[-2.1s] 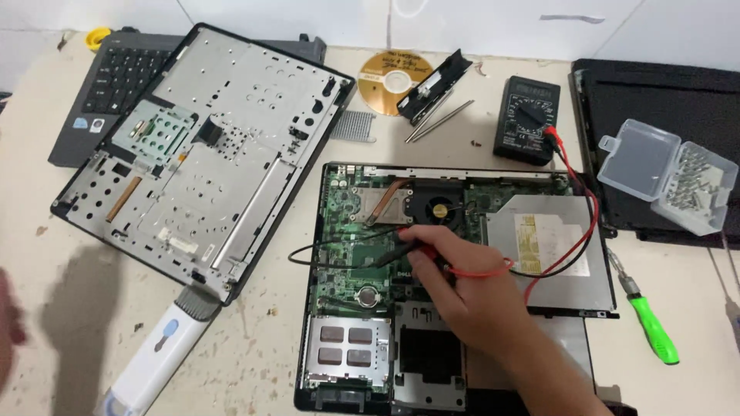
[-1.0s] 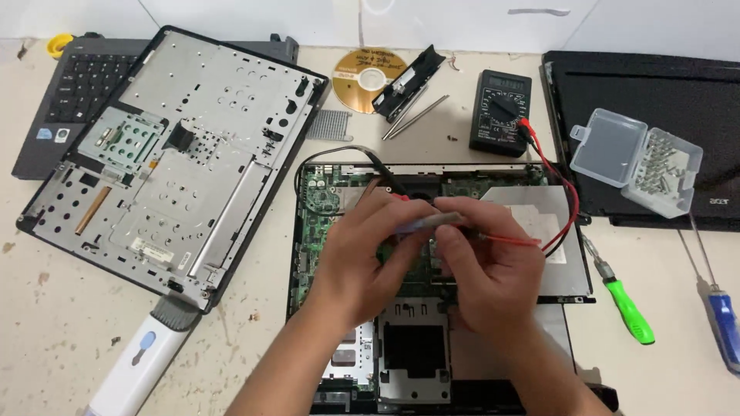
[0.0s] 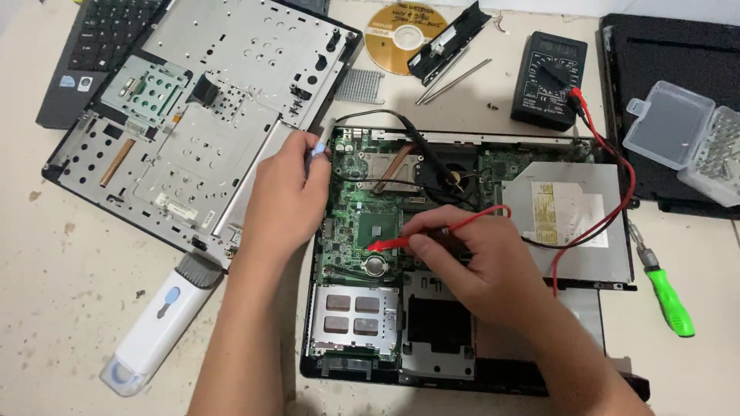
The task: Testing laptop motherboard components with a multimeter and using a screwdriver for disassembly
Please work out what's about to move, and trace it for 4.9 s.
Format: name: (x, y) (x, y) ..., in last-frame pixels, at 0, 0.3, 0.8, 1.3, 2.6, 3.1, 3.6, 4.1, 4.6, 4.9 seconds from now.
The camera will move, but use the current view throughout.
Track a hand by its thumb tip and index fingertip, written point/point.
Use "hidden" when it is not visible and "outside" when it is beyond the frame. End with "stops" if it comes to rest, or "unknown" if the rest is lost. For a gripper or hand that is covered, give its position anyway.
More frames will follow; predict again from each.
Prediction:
red multimeter probe: (407, 242) (399, 233) (483, 193) (491, 180) hidden outside outside outside outside outside
black multimeter probe: (428, 155) (428, 155) (428, 155) (459, 162) outside (736, 207) stops
light blue pry tool with metal tip: (318, 148) (321, 146) (346, 151) (350, 172) (358, 146) (371, 162) (339, 143) (337, 134) (360, 147) (436, 213)
left hand: (319, 155)/(323, 157) (325, 152)/(327, 152) (369, 178)/(354, 136) (368, 177)/(388, 139) (365, 150)/(376, 127) (374, 155)/(382, 142) (344, 144)/(361, 152) (341, 142)/(351, 157) (368, 156)/(375, 150) (420, 214)/(418, 202)
right hand: (416, 242)/(405, 237) (412, 240)/(401, 231) (487, 181)/(474, 178) (468, 191)/(470, 154) (726, 157)/(728, 142) outside (575, 270)/(614, 222) (682, 218)/(664, 173) (619, 236)/(625, 185) (467, 231)/(462, 200)

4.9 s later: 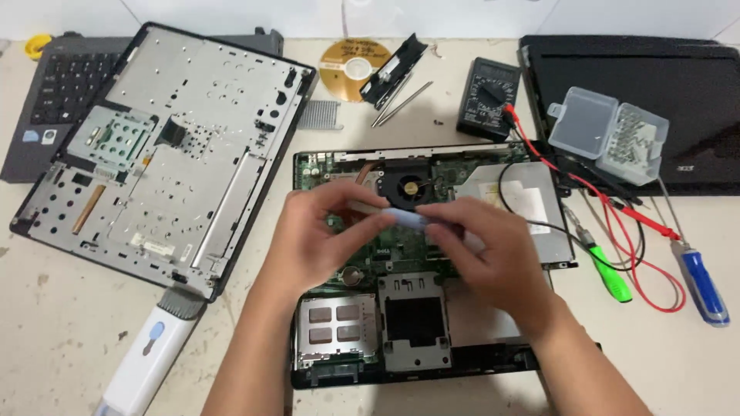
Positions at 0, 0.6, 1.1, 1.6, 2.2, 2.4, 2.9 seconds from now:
light blue pry tool with metal tip: (402, 217) (446, 218) (463, 229) (534, 261) (502, 246) (504, 244) (507, 248)
left hand: (389, 220)/(385, 209) (399, 212)/(413, 203) (383, 218)/(385, 197) (338, 173)/(340, 157) (345, 176)/(347, 164) (345, 176)/(348, 165) (357, 182)/(359, 172)
right hand: (430, 230)/(423, 204) (463, 225)/(479, 192) (471, 239)/(465, 223) (534, 276)/(525, 255) (509, 272)/(492, 241) (516, 274)/(496, 239) (533, 261)/(506, 253)

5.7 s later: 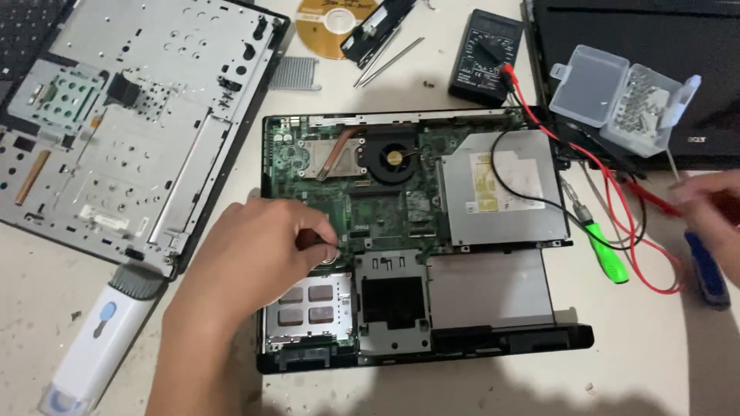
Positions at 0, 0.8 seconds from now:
blue-handled screwdriver: (698, 247) (731, 162)
left hand: (327, 249)/(329, 255) (266, 194)/(257, 196)
right hand: (668, 208)/(661, 209) (681, 250)/(673, 230)

